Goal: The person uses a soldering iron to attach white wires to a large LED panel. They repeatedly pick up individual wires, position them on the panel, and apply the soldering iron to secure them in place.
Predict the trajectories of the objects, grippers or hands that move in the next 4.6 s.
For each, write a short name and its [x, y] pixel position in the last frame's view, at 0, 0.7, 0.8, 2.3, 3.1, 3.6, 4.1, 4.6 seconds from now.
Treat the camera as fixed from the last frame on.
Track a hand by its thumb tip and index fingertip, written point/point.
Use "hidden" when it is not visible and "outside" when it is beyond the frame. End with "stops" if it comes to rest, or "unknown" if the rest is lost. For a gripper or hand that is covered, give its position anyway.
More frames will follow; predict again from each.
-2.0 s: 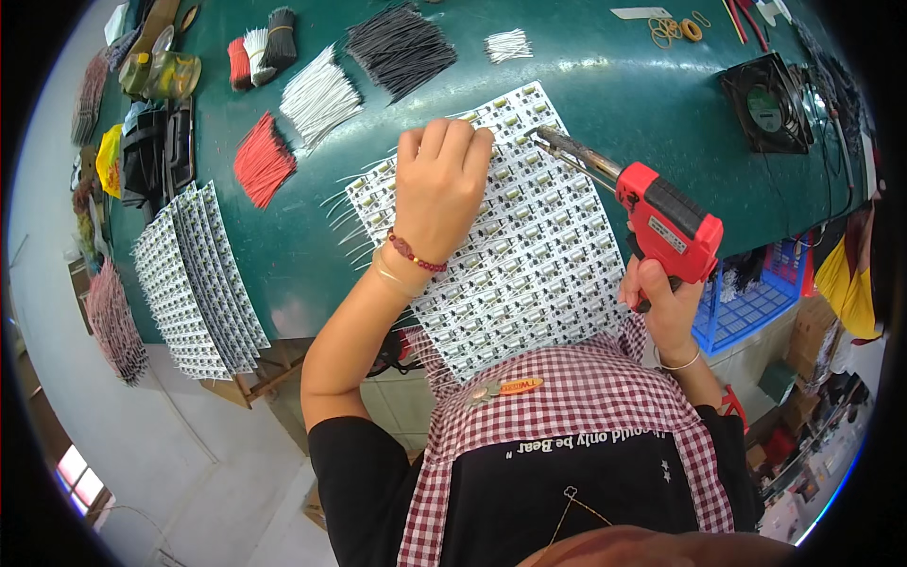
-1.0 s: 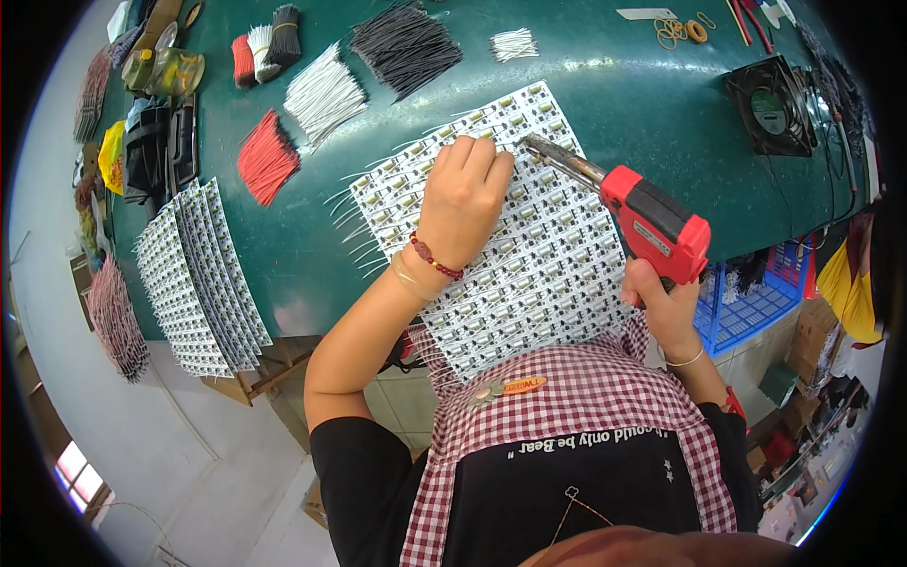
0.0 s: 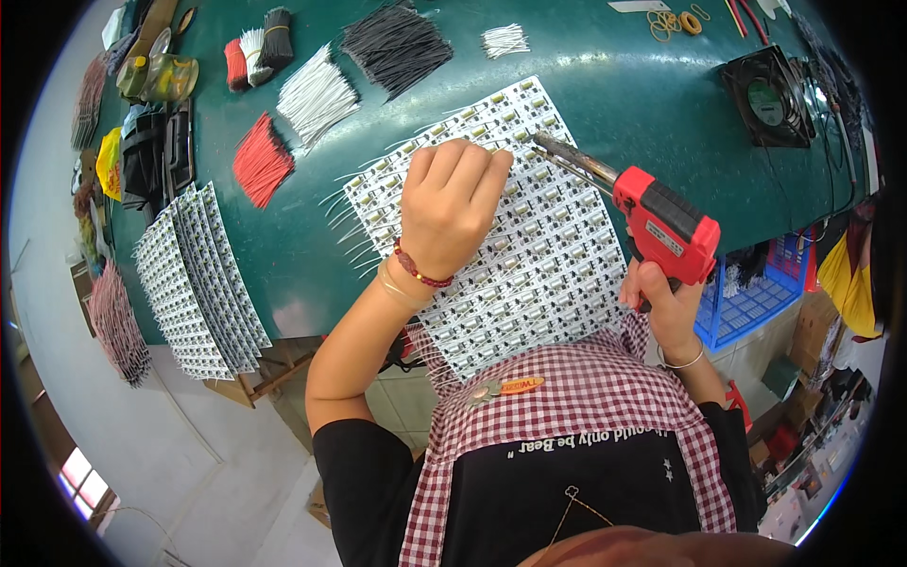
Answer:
red soldering gun: [646, 210] [629, 223] [631, 223] [640, 224] [633, 226] [670, 216] [649, 239] [637, 245]
left hand: [490, 170]/[504, 159] [489, 170]/[504, 163] [489, 170]/[504, 163] [496, 189]/[506, 176] stops
right hand: [637, 266]/[637, 258] [617, 278]/[622, 254] [617, 278]/[623, 253] [641, 274]/[634, 254] [625, 279]/[629, 250] [660, 268]/[653, 242] [645, 286]/[636, 259] [633, 287]/[631, 278]

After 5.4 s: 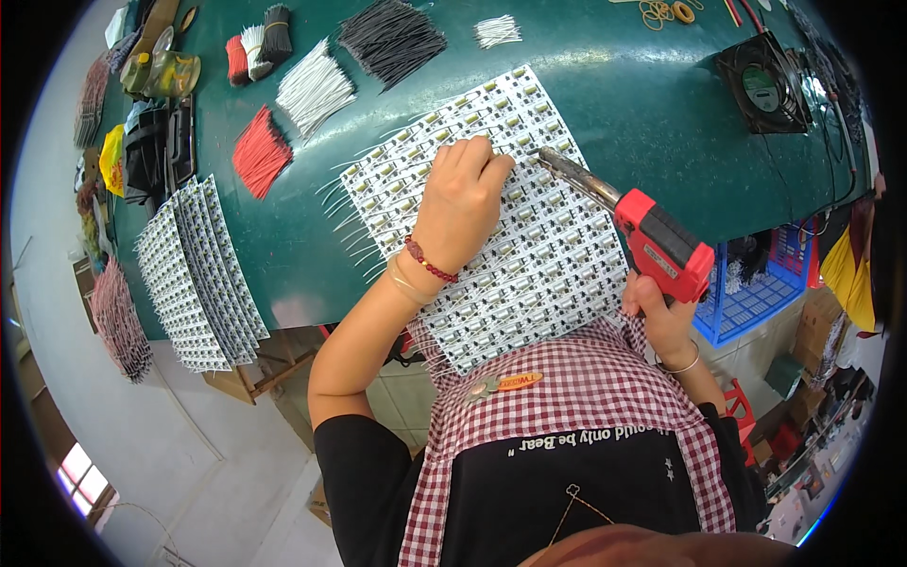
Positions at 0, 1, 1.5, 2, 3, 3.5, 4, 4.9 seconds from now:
red soldering gun: [648, 231] [751, 199] [744, 181] [669, 187] [633, 214] [628, 220] [644, 225] [628, 233]
small bunch of short white wires: hidden hidden [562, 133] [615, 258] [509, 165] [507, 166] stops
left hand: [494, 172]/[507, 167] [488, 43]/[492, 31] [560, 138]/[569, 133] [604, 261]/[602, 259] [488, 190]/[501, 176] [489, 190]/[501, 174] [482, 196]/[500, 177] [480, 189]/[499, 176]
right hand: [638, 279]/[632, 262] [756, 241]/[720, 206] [731, 238]/[709, 190] [621, 260]/[643, 204] [628, 253]/[626, 247] [615, 261]/[621, 246] [635, 261]/[630, 242] [620, 268]/[618, 273]

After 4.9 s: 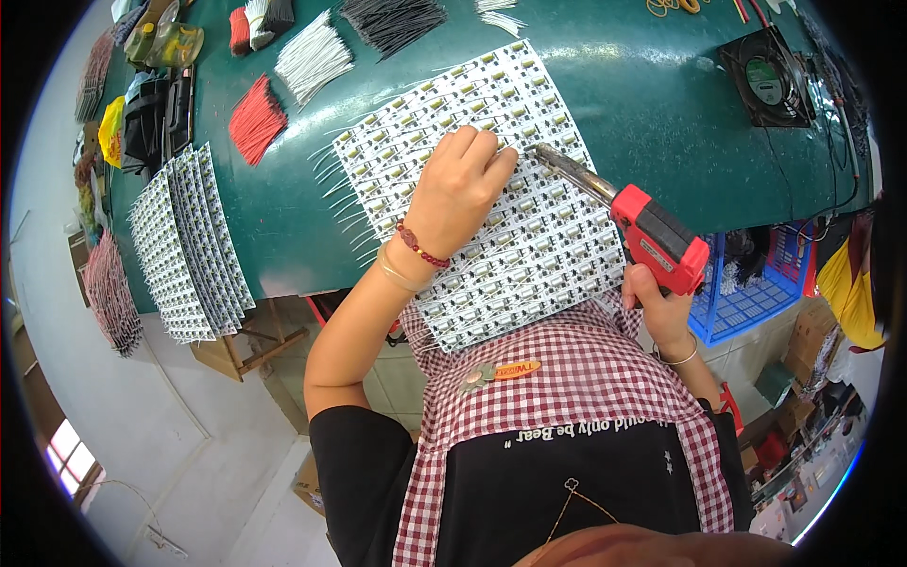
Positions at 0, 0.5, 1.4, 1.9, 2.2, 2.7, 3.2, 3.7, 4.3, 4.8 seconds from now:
red soldering gun: [642, 227] [650, 230] [640, 232] [647, 234] [636, 234] [647, 234] [633, 230] [832, 248] [848, 227] [661, 251]
small bunch of short white wires: [510, 147] [508, 147] [521, 156] [521, 157] [521, 158] [520, 160] [520, 158] hidden hidden [541, 175]
left hand: [488, 170]/[509, 156] [491, 170]/[502, 158] [499, 186]/[509, 164] [500, 182]/[516, 161] [499, 184]/[515, 164] [501, 185]/[513, 166] [501, 181]/[514, 162] [497, 184]/[505, 166] [479, 187]/[498, 175] [509, 185]/[532, 177]
right hand: [632, 263]/[628, 268] [631, 271]/[626, 262] [626, 268]/[622, 267] [625, 273]/[626, 249] [620, 272]/[620, 260] [628, 273]/[627, 242] [618, 269]/[621, 251] [815, 276]/[802, 232] [832, 238]/[821, 205] [650, 289]/[643, 262]

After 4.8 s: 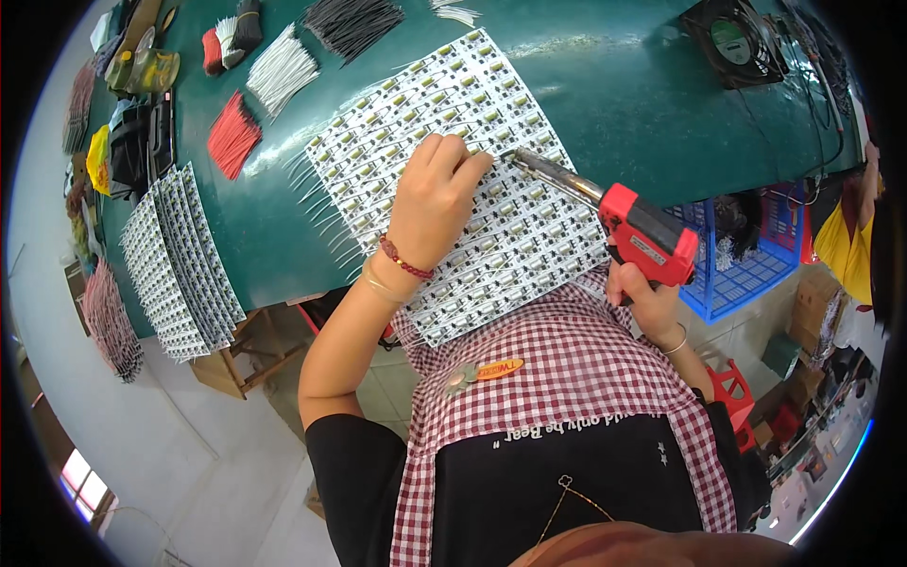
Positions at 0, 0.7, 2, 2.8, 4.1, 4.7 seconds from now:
red soldering gun: [631, 224] [628, 242] [622, 240] [629, 239] [637, 242] [638, 248]
left hand: [464, 172]/[486, 161] [466, 173]/[486, 163] [466, 170]/[482, 162] [462, 175]/[481, 158] [469, 196]/[486, 175] [472, 189]/[490, 175]
right hand: [622, 264]/[613, 236] [602, 291]/[599, 278] [599, 282]/[597, 280] [608, 278]/[604, 248] [621, 282]/[609, 244] [628, 292]/[612, 256]

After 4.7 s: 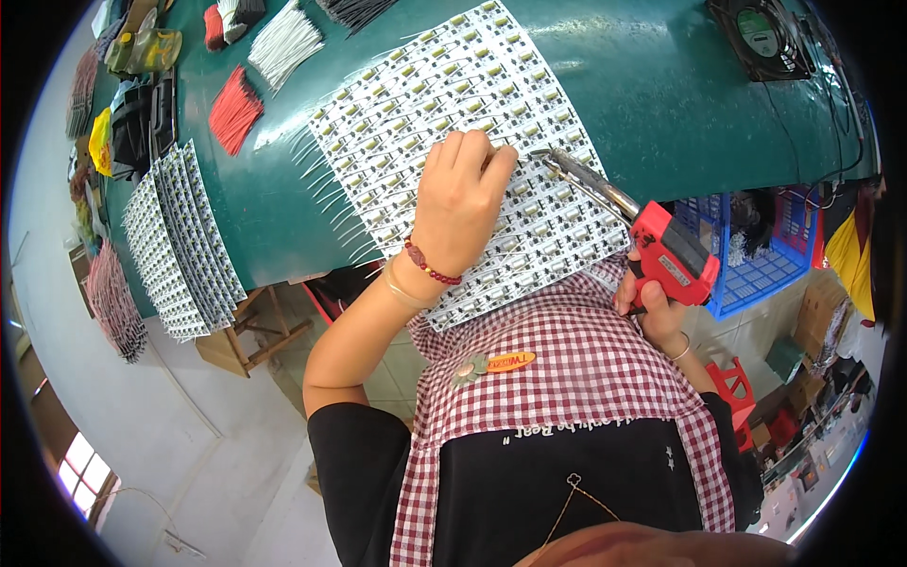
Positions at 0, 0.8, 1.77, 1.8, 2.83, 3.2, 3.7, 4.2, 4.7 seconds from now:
red soldering gun: [659, 242] [652, 254] [656, 257] [656, 257] [644, 254] [655, 252] [654, 261] [648, 267] [648, 268]
small bunch of short white wires: [517, 152] [519, 153] [529, 163] [530, 163] [527, 163] [528, 166] [530, 171] stops
left hand: [489, 170]/[508, 156] [497, 177]/[507, 161] [507, 185]/[523, 167] [508, 187]/[524, 169] [507, 187]/[520, 173] [508, 187]/[520, 174] [507, 190]/[523, 178] stops
right hand: [647, 288]/[631, 249] [621, 294]/[615, 283] [629, 296]/[624, 253] [629, 297]/[624, 254] [619, 291]/[616, 275] [627, 289]/[620, 290] [631, 301]/[624, 269] [620, 303]/[619, 298] [620, 305]/[619, 298]

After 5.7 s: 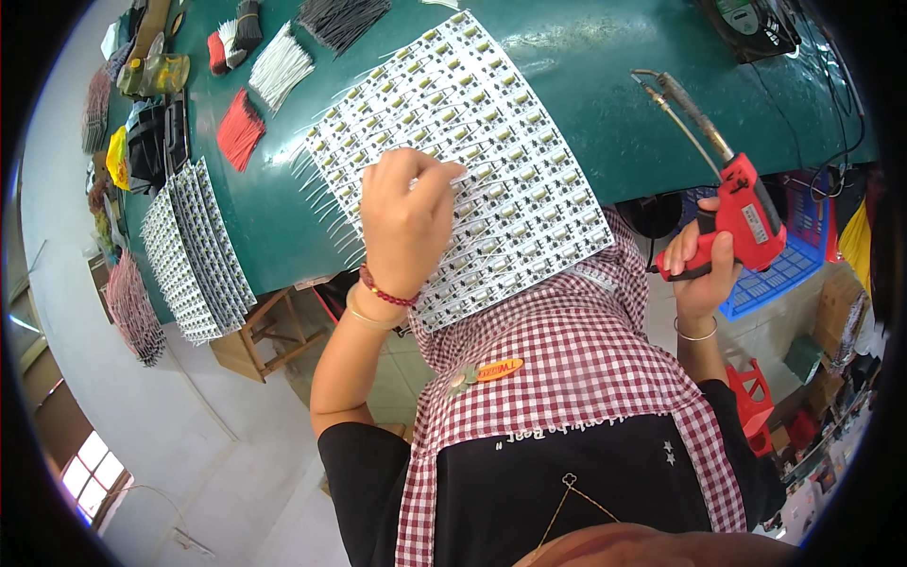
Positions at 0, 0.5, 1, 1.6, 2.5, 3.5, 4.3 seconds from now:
red soldering gun: [741, 196] [757, 181] [754, 172] [766, 177] [599, 159] [602, 188] [607, 201]
small bunch of short white wires: hidden hidden outside outside [568, 218] [569, 238] [562, 251]
left hand: [441, 179]/[456, 169] outside [438, 2]/outside outside [559, 227]/[570, 219] [548, 245]/[560, 228] [542, 254]/[544, 247]
right hand: [730, 235]/[701, 198] [751, 219]/[720, 181] [747, 209]/[717, 172] [751, 211]/[725, 173] [572, 226]/[577, 201] [571, 246]/[572, 220] [566, 258]/[571, 241]

